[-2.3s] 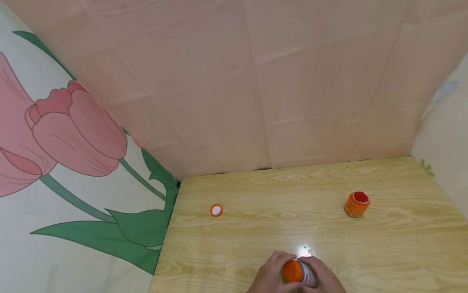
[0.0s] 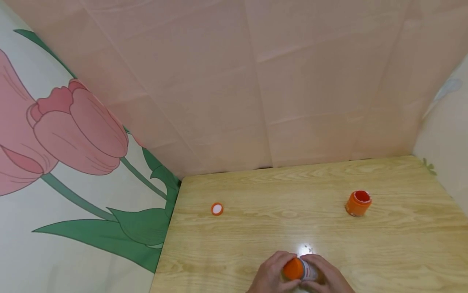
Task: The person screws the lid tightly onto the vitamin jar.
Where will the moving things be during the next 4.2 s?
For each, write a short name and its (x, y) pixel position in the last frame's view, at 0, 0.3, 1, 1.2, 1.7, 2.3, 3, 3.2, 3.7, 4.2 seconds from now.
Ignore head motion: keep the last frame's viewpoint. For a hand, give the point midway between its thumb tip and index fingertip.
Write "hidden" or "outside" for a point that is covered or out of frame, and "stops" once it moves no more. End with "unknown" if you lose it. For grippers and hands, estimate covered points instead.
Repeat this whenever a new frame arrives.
white-labeled vitamin jar with orange cap: (300, 269) (300, 269) (278, 266) (269, 264) (250, 261) (227, 261) (216, 264) (214, 266) (205, 267) (201, 269)
left hand: (308, 269) (307, 268) (291, 266) (282, 264) (263, 259) (241, 257) (229, 259) (229, 258) (217, 259) (213, 260)
right hand: (308, 270) (310, 270) (315, 269) (317, 269) (319, 268) (321, 268) (321, 269) (321, 270) (322, 269) (326, 268)

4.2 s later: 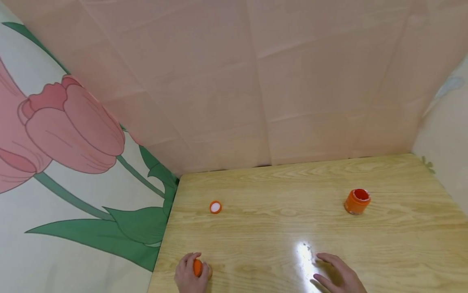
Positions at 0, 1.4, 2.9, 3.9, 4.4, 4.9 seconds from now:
left hand: (211, 259) (226, 237) (221, 219) (220, 211) stops
right hand: (325, 267) (338, 247) (360, 224) (371, 210) (370, 204) (366, 198)

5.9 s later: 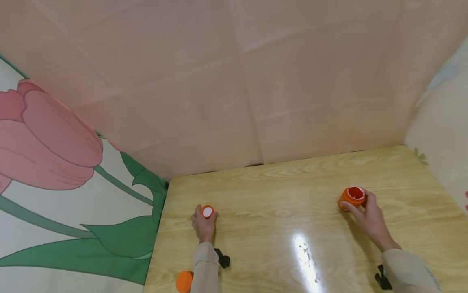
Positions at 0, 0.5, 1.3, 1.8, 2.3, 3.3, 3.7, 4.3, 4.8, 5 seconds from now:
orange vitamin jar: (352, 199) (352, 199) (354, 202) (354, 206) (349, 213) (343, 229) (340, 236) (334, 245) (329, 250) (328, 252)
orange lid with white liner: (207, 212) (208, 212) (209, 215) (210, 219) (213, 222) (232, 234) (241, 237) (247, 243) (253, 249) (256, 250)
left hand: (217, 209) (217, 211) (218, 213) (220, 218) (223, 221) (242, 232) (250, 236) (257, 241) (264, 247) (267, 249)
right hand: (362, 196) (361, 195) (363, 198) (360, 202) (353, 210) (348, 229) (346, 237) (339, 245) (335, 251) (334, 253)

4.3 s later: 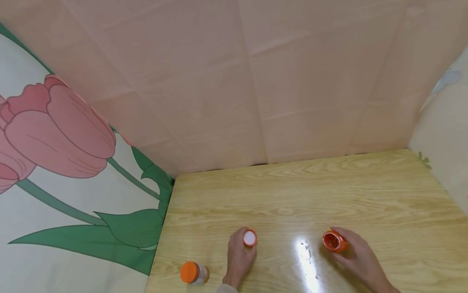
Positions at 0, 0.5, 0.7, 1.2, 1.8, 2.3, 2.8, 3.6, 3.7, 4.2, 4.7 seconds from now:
orange vitamin jar: (334, 242) (329, 246) (328, 249) (323, 254) (316, 261) (312, 266) stops
orange lid with white liner: (250, 238) (256, 243) (258, 245) (267, 250) (274, 255) (283, 260) (286, 262) (287, 263) (287, 263) (288, 264) (289, 266)
left hand: (260, 237) (266, 242) (269, 244) (277, 249) (286, 255) (294, 259) (299, 262) (298, 263) (299, 263) (302, 264) (304, 266)
right hand: (339, 242) (335, 247) (334, 249) (325, 254) (318, 262) (314, 266) (310, 267) stops

